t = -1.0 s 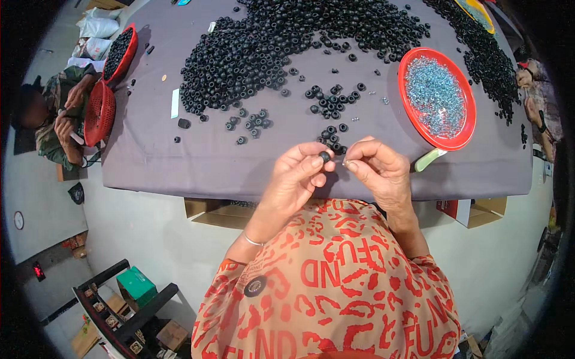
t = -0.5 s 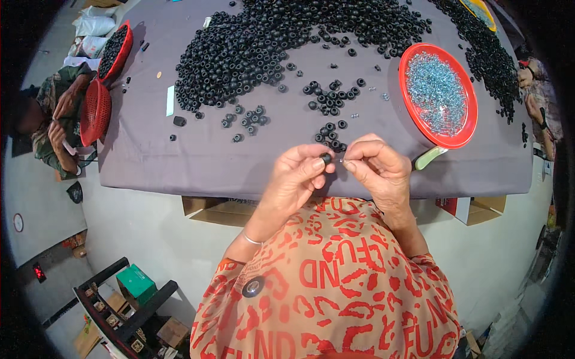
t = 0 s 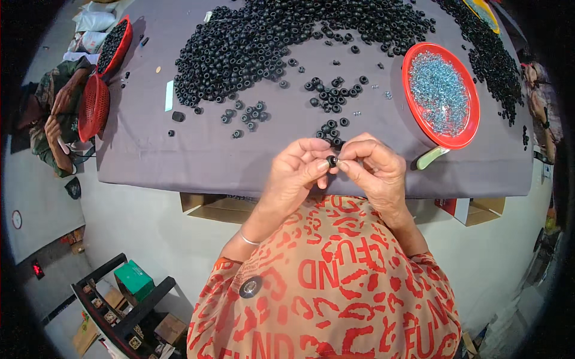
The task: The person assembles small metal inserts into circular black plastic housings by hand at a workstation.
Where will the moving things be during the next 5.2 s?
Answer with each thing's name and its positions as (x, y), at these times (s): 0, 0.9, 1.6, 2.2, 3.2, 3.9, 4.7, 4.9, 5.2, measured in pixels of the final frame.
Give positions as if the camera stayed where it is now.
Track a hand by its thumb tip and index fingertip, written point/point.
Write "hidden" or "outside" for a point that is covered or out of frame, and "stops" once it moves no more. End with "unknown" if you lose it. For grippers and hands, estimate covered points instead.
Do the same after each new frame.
round black plastic housing: (332, 162) (328, 188) (300, 156) (305, 150) (332, 168) (330, 178) (328, 214) (322, 219) (309, 194)
small black plastic insert: (326, 108) (326, 108) (326, 108) (332, 129) (349, 169) (337, 180) hidden hidden hidden
left hand: (322, 161)/(326, 143) (322, 187)/(325, 173) (297, 156)/(305, 159) (302, 151)/(310, 151) (322, 164)/(334, 165) (325, 177)/(329, 173) (327, 213)/(328, 213) (322, 221)/(324, 219) (301, 193)/(304, 190)
right hand: (342, 165)/(344, 160) (331, 198)/(328, 186) (334, 112)/(333, 105) (341, 135)/(342, 126) (353, 175)/(357, 164) (345, 181)/(348, 175) (333, 221)/(336, 209) (325, 228)/(331, 215) (322, 200)/(322, 189)

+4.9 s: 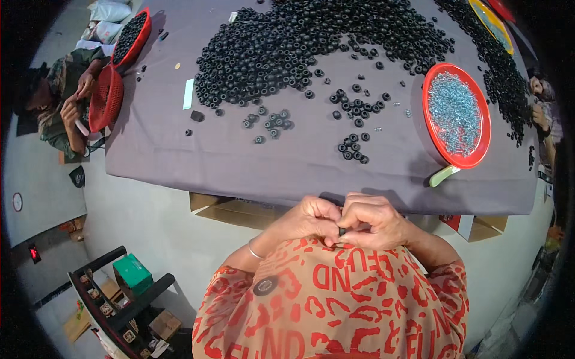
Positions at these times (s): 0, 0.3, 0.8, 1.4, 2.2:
round black plastic housing: (341, 231) (330, 206) (300, 165) (268, 122) (268, 122)
round black plastic housing: (337, 115) (337, 115) (337, 115) (332, 122) (353, 171)
small metal spring: (378, 129) (378, 129) (379, 129) (381, 131) (358, 174)
left hand: (338, 232)/(340, 230) (319, 204)/(322, 200) (271, 130)/(265, 122) (327, 126)/(326, 114) (343, 170)/(348, 160)
right hand: (342, 239)/(349, 227) (340, 212)/(342, 202) (384, 134)/(384, 128) (385, 135)/(386, 131) (362, 174)/(365, 170)

